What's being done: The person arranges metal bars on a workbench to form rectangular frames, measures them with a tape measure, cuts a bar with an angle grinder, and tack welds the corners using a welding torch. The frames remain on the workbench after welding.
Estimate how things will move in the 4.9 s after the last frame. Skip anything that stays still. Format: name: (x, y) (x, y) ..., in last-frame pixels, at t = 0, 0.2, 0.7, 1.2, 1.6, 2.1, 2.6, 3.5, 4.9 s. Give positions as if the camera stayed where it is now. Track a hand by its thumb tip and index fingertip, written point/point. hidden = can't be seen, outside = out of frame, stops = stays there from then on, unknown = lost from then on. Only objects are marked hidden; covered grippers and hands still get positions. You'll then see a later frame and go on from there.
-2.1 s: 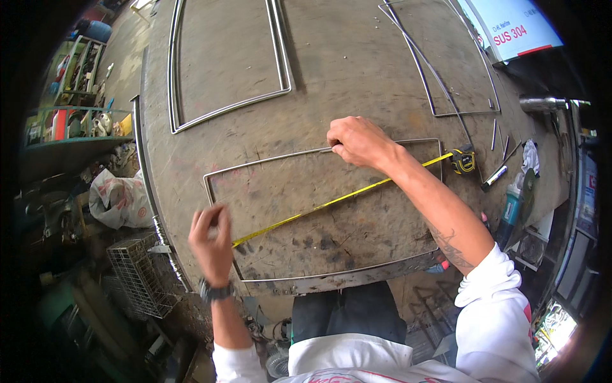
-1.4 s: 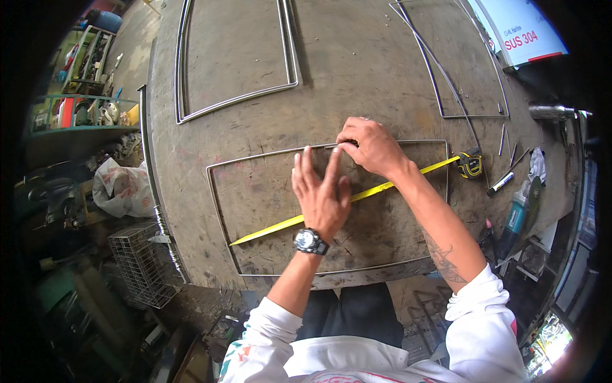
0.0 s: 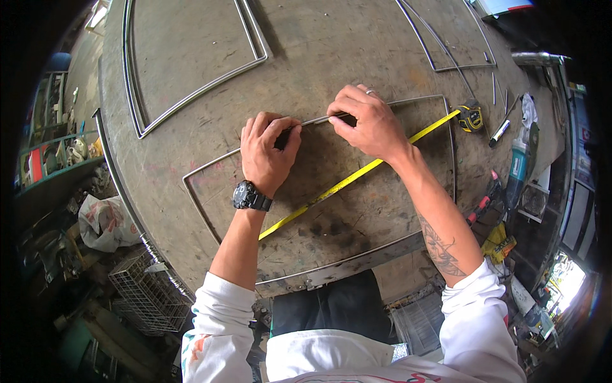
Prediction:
rectangular steel rod frame: (325, 194) (326, 195) (327, 193) (330, 189) (333, 189) (331, 179) (330, 182) (329, 186) (328, 191)
teal angle grinder: (518, 165) (518, 165) (518, 165) (515, 167) (527, 239) (436, 308) (430, 331) (433, 297) (378, 175)
right hand: (334, 119)/(336, 115) (334, 120)/(336, 116) (495, 140)/(499, 133) (512, 155)/(512, 154) (538, 223)/(531, 220) (459, 312)/(438, 290) (457, 344)/(428, 310) (476, 306)/(430, 273) (372, 127)/(367, 161)

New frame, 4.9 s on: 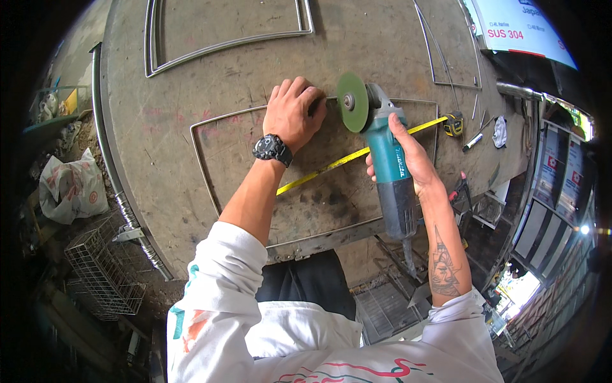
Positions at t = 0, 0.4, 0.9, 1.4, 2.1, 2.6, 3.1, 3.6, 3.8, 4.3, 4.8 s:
rectangular steel rod frame: (320, 167) (319, 167) (318, 167) (320, 166) (332, 155) stops
teal angle grinder: (387, 153) (388, 154) (387, 155) (386, 155) (412, 250) (446, 269) (458, 250) (457, 248) (458, 244) (466, 244) (463, 230)
yellow and black tape measure: (453, 124) (453, 124) (453, 124) (453, 124) (453, 124) (446, 125) (425, 109) (468, 33) outside (432, 110) (453, 120)
left hand: (320, 104)/(320, 97) (321, 104)/(320, 96) (321, 104)/(320, 96) (320, 104)/(320, 97) (327, 161)/(329, 147) (428, 123)/(445, 127) (408, 112)/(422, 115) (456, 40)/(462, 31) outside (427, 93)/(399, 85) (452, 257)/(439, 231)
right hand: (394, 114)/(375, 141) (395, 115)/(376, 142) (394, 116)/(375, 143) (390, 112)/(372, 141) (438, 236)/(405, 230) (461, 267)/(444, 255) (472, 250)/(459, 238) (471, 249)/(459, 238) (472, 247)/(459, 236) (478, 242)/(463, 235) (485, 234)/(462, 214)

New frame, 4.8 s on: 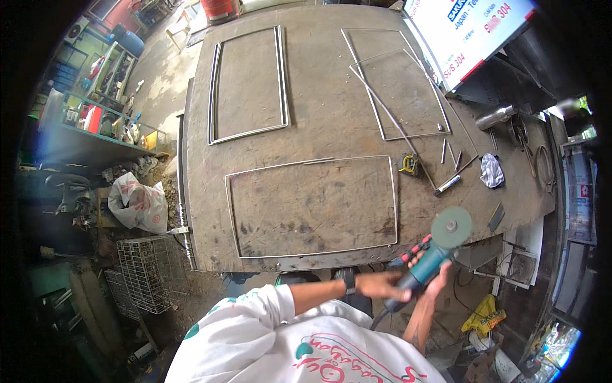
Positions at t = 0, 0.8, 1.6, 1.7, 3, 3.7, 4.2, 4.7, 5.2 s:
teal angle grinder: (427, 262) (333, 219) (328, 202) (329, 202) (329, 191) (326, 191) (328, 194) (325, 217) (364, 281)
left hand: (409, 285)/(409, 269) (317, 234)/(318, 213) (274, 173)/(277, 170) (274, 173)/(277, 170) (277, 171)/(279, 169) (276, 170)/(278, 169) (278, 170)/(279, 168) (273, 169)/(274, 166) (319, 228)/(317, 220)
right hand: (453, 263)/(427, 248) (329, 206)/(341, 201) (314, 195)/(342, 179) (315, 195)/(343, 179) (316, 185)/(337, 176) (312, 187)/(331, 177) (315, 187)/(335, 178) (316, 204)/(329, 205) (388, 281)/(363, 270)

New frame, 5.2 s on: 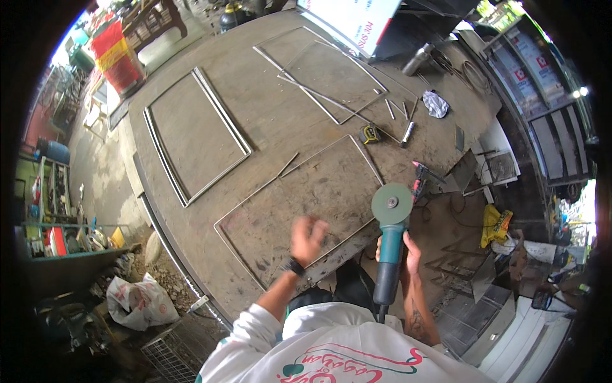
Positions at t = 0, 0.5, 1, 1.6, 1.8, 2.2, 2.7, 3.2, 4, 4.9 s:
teal angle grinder: (390, 243) (426, 176) (437, 144) (435, 146) (434, 145) (440, 143) stops
short steel rod offcut: (288, 164) (288, 164) (283, 161) (348, 109) (383, 106) stops
left hand: (323, 226)/(316, 220) (440, 223)/(415, 205) (277, 170)/(273, 167) (341, 108)/(337, 113) (324, 135)/(318, 140) (267, 217)/(262, 216) (243, 237)/(232, 233) (222, 247)/(218, 242) (291, 272)/(282, 263) (314, 266)/(310, 265)
right hand: (408, 231)/(382, 236) (418, 187)/(418, 185) (435, 153)/(436, 147) (429, 155)/(440, 148) (429, 155)/(439, 148) (407, 147)/(411, 136) (368, 139)/(366, 125) (368, 156)/(369, 153) (367, 219)/(363, 214) (366, 230)/(360, 230)

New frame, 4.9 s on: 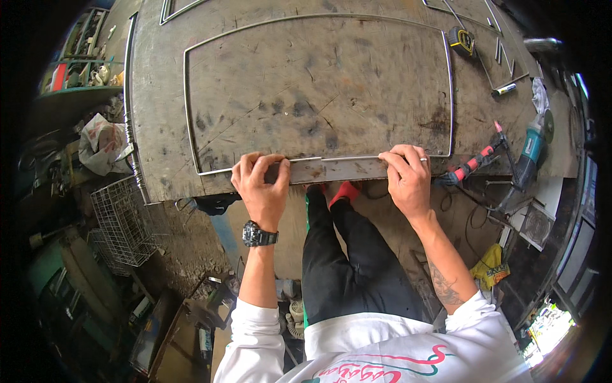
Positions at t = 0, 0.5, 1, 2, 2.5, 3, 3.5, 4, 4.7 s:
rectangular steel rod frame: (319, 91) (325, 85) (331, 86) (312, 87) (302, 89) (304, 88) (305, 89) (303, 88) (315, 85)
left hand: (285, 165)/(281, 160) (273, 161)/(269, 155) (269, 159)/(265, 156) (270, 170)/(270, 161) (270, 162)/(271, 154) (302, 183)/(296, 158) (348, 194)/(326, 155) unknown
right hand: (392, 162)/(384, 156) (382, 156)/(376, 150) (381, 157)/(373, 148) (365, 160)/(359, 150) (363, 171)/(362, 151) (360, 174)/(360, 151) (361, 174)/(361, 151) (359, 174)/(359, 151) (479, 173)/(493, 182)

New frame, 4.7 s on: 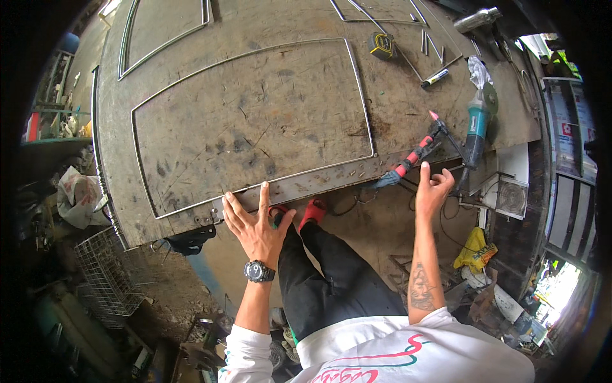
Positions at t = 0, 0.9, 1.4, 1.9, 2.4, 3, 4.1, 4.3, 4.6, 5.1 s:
rectangular steel rod frame: (251, 121) (240, 123) stops
red and black welding torch: (421, 148) (418, 156) (325, 181) (290, 197) stops
right hand: (424, 164)/(441, 168) (426, 150)/(438, 141) (330, 174)/(336, 146) (291, 200)/(290, 173) (291, 196)/(289, 170) (292, 193)/(290, 166) (295, 200)/(293, 171) stops

